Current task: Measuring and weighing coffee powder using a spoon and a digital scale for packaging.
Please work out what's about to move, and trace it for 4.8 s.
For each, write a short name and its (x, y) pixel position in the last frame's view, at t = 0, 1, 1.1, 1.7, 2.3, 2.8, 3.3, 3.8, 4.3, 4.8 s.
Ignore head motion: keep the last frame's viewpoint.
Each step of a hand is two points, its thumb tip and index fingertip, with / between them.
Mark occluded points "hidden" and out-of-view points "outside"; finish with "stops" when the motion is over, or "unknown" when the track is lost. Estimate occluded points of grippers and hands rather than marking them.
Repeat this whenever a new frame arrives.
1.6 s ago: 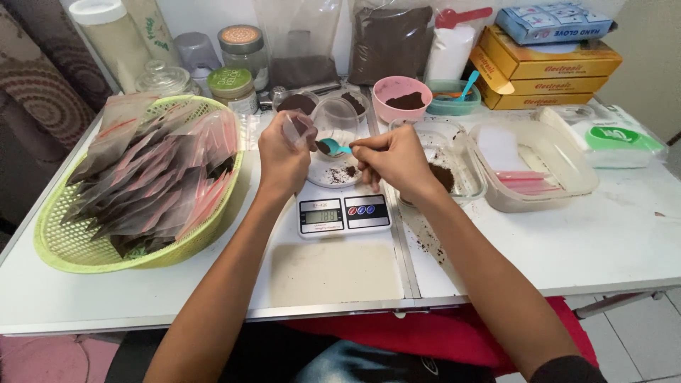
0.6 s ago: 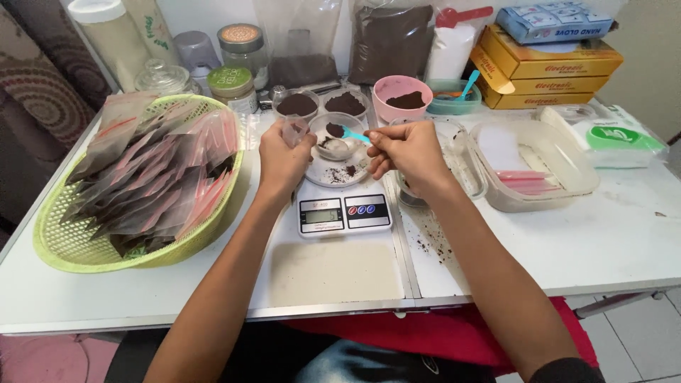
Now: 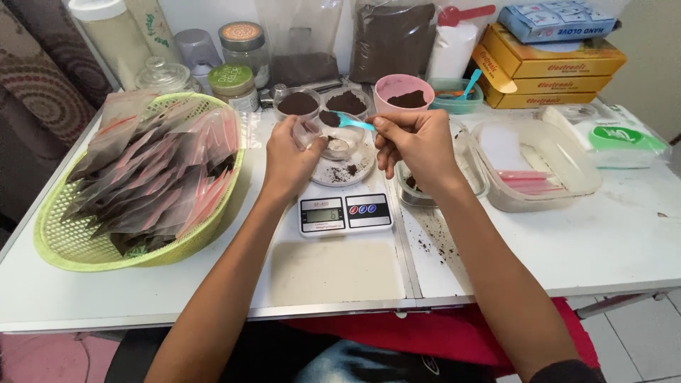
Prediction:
teal plastic spoon: (352, 123) (344, 136) (334, 138) (471, 142) (466, 184) (490, 182) stops
small clear zip bag of coffee: (306, 134) (319, 136) (318, 137) (301, 133) (302, 131) (308, 128) (395, 104) (400, 116) (396, 107) (402, 121)
clear round plastic cup: (337, 137) (339, 128) (339, 129) (337, 136) (344, 135) (353, 129) (446, 118) (464, 122) (466, 126) (492, 109)
left hand: (324, 142)/(315, 131) (335, 147)/(325, 131) (334, 146)/(325, 132) (315, 142)/(305, 129) (317, 131)/(313, 126) (327, 126)/(323, 122) (413, 117)/(411, 90) (430, 113)/(430, 106) (425, 111)/(412, 102) (420, 129)/(422, 116)
right hand: (375, 119)/(368, 118) (350, 134)/(348, 127) (345, 141)/(344, 132) (478, 126)/(475, 124) (473, 171)/(475, 176) (491, 139)/(503, 159) (428, 167)/(457, 68) (437, 169)/(457, 81) (445, 166)/(462, 100) (476, 148)/(484, 77)

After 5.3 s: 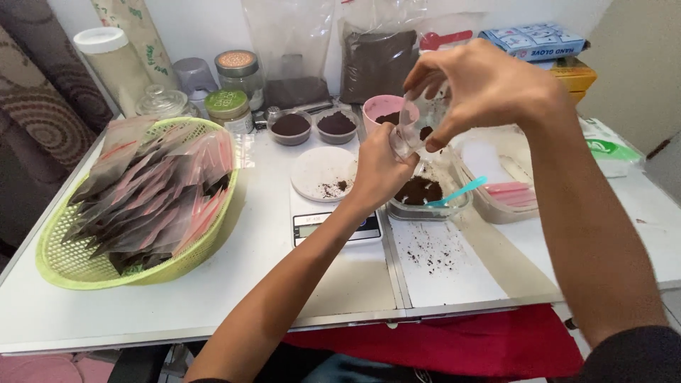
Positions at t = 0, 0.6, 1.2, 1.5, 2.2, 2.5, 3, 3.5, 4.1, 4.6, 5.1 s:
small clear zip bag of coffee: (401, 144) (392, 133) (342, 104) (278, 84) (312, 117) (327, 113) (322, 116) (315, 126) (268, 116) outside (95, 138)
clear round plastic cup: (424, 119) (416, 86) (408, 51) (341, 144) (327, 162) stops
left hand: (410, 155)/(402, 145) (403, 145)/(400, 132) (365, 106)/(359, 94) (294, 62)/(288, 65) (325, 93)/(313, 86) (333, 76)/(324, 78) (336, 76)/(326, 77) (312, 91)/(305, 97) (247, 81)/(235, 82) outside (66, 108)/(63, 116)
right hand: (433, 152)/(412, 92) (414, 127)/(379, 96) (388, 88)/(410, 19) (327, 167)/(349, 104) (321, 96)/(318, 85) (335, 70)/(337, 79) (333, 67)/(326, 78) (320, 81)/(321, 84) (288, 68)/(291, 71) (325, 97)/(332, 136) (364, 137)/(367, 157)

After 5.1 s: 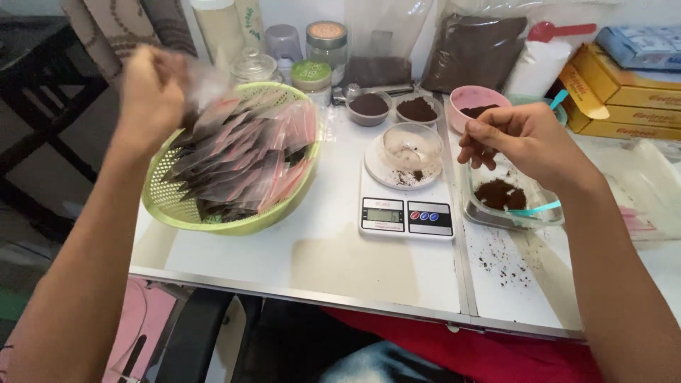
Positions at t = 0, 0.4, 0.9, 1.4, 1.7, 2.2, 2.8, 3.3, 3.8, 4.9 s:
small clear zip bag of coffee: (200, 90) (154, 43) (219, 93) (241, 105) (251, 108) hidden hidden hidden hidden hidden
clear round plastic cup: (412, 149) (412, 149) (412, 149) (412, 149) (412, 149) (412, 149) (412, 149) (412, 149) (412, 129) (368, 130)
left hand: (183, 59)/(178, 67) (117, 4)/(113, 16) (178, 32)/(217, 78) (235, 85)/(226, 96) (246, 104)/(223, 117) (193, 11)/(209, 24) (412, 217)/(371, 162) (416, 191)/(363, 148) (425, 149)/(391, 95) (404, 183)/(360, 167)
right hand: (466, 127)/(462, 149) (484, 131)/(475, 153) (480, 145)/(473, 167) (423, 213)/(424, 219) (420, 220)/(416, 224) (422, 200)/(419, 212) (429, 190)/(435, 203) (431, 198)/(454, 224) (433, 212)/(458, 237) (428, 210)/(451, 236)

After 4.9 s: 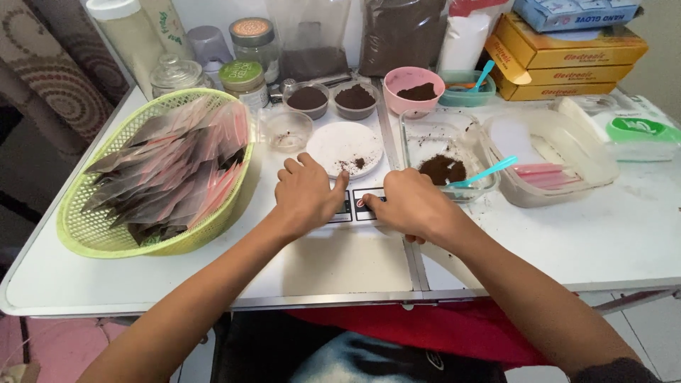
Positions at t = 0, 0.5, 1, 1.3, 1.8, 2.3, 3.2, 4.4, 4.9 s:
teal plastic spoon: (482, 174) (482, 174) (482, 174) (479, 175) (468, 181) (474, 128) (471, 75) (458, 67) (453, 78)
white digital kitchen scale: (350, 184) (355, 177) (363, 131) (396, 117) (405, 105) (407, 104) (413, 99) (416, 101) (410, 100)
left hand: (347, 175)/(303, 165) (334, 169)/(323, 172) (345, 134)/(333, 125) (383, 112)/(372, 98) (395, 96)/(391, 76) (393, 88)/(391, 78) (403, 81)/(403, 69) (413, 83)/(402, 80) (407, 77)/(394, 74)
right hand: (369, 199)/(395, 221) (370, 192)/(394, 220) (457, 134)/(469, 145) (480, 169)/(476, 159) (516, 171)/(487, 177) (478, 134)/(491, 131) (483, 71)/(475, 100) (468, 64)/(465, 90) (466, 67)/(465, 94)

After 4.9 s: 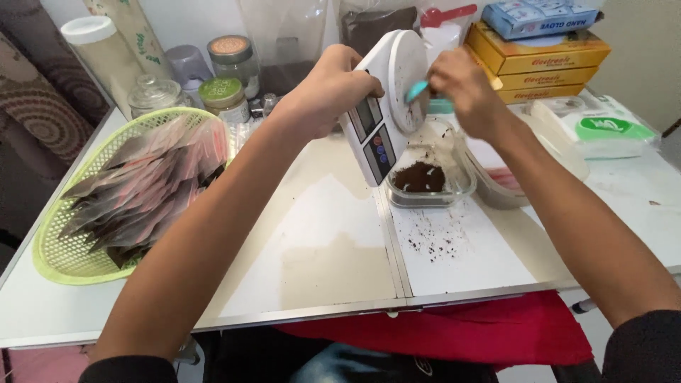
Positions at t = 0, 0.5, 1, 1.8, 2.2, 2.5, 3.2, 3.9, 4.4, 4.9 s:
teal plastic spoon: (421, 87) (428, 116) (426, 150) (428, 163) (434, 165) (432, 153) (444, 162) (446, 166) stops
clear round plastic cup: (251, 136) (251, 136) (251, 136) (251, 136) (251, 136) (251, 143) (268, 140) (326, 151) (320, 148) (320, 148)
white digital kitchen scale: (384, 110) (354, 123) (313, 184) (327, 193) (330, 194) (330, 194) (330, 194) (330, 194) (330, 194) (326, 187)
left hand: (380, 88)/(367, 85) (342, 115)/(340, 103) (292, 186)/(284, 187) (339, 241)/(284, 183) (324, 217)/(287, 167) (267, 182)/(253, 144) (264, 159)/(263, 154) (318, 169)/(312, 153) (345, 239)/(322, 194) (330, 232)/(324, 202)
right hand: (438, 75)/(439, 101) (431, 109)/(443, 119) (426, 141)/(436, 147) (433, 158)/(441, 165) (432, 161)/(443, 168) (434, 146)/(446, 157) (450, 158)/(460, 167) (454, 160)/(459, 168) (455, 162)/(461, 170) (448, 162)/(465, 174)

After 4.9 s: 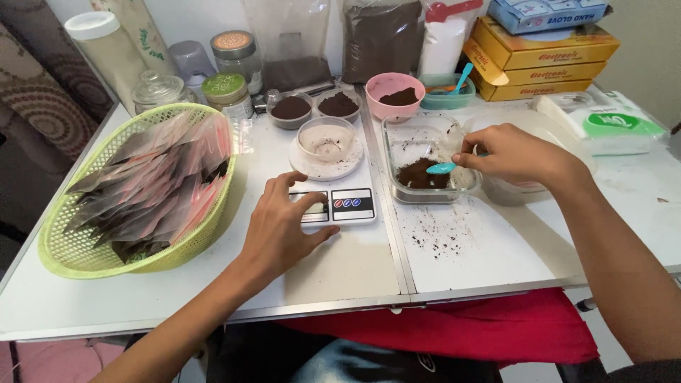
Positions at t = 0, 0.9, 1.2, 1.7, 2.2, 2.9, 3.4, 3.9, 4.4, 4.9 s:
teal plastic spoon: (453, 166) (452, 147) (441, 132) (362, 185) (357, 203) (445, 152) (437, 154) (432, 184) (434, 178) (454, 158)
rectangular glass container of coffee powder: (430, 162) (430, 162) (430, 162) (430, 162) (430, 162) (430, 162) (427, 162) (434, 152) (439, 151) (440, 153)
left hand: (334, 229)/(327, 199) (333, 224)/(321, 192) (326, 231)/(296, 186) (309, 240)/(279, 192) (307, 243)/(277, 200) (402, 180)/(384, 167) (394, 164)/(383, 166) (396, 166)/(389, 160) (403, 172)/(396, 161) (404, 177)/(394, 164)
right hand: (453, 159)/(470, 171) (454, 147)/(466, 147) (446, 130)/(454, 150) (368, 190)/(376, 211) (364, 199)/(369, 225) (456, 153)/(452, 148) (449, 155)/(441, 147) (453, 185)/(440, 180) (454, 185)/(445, 182) (476, 172)/(471, 170)

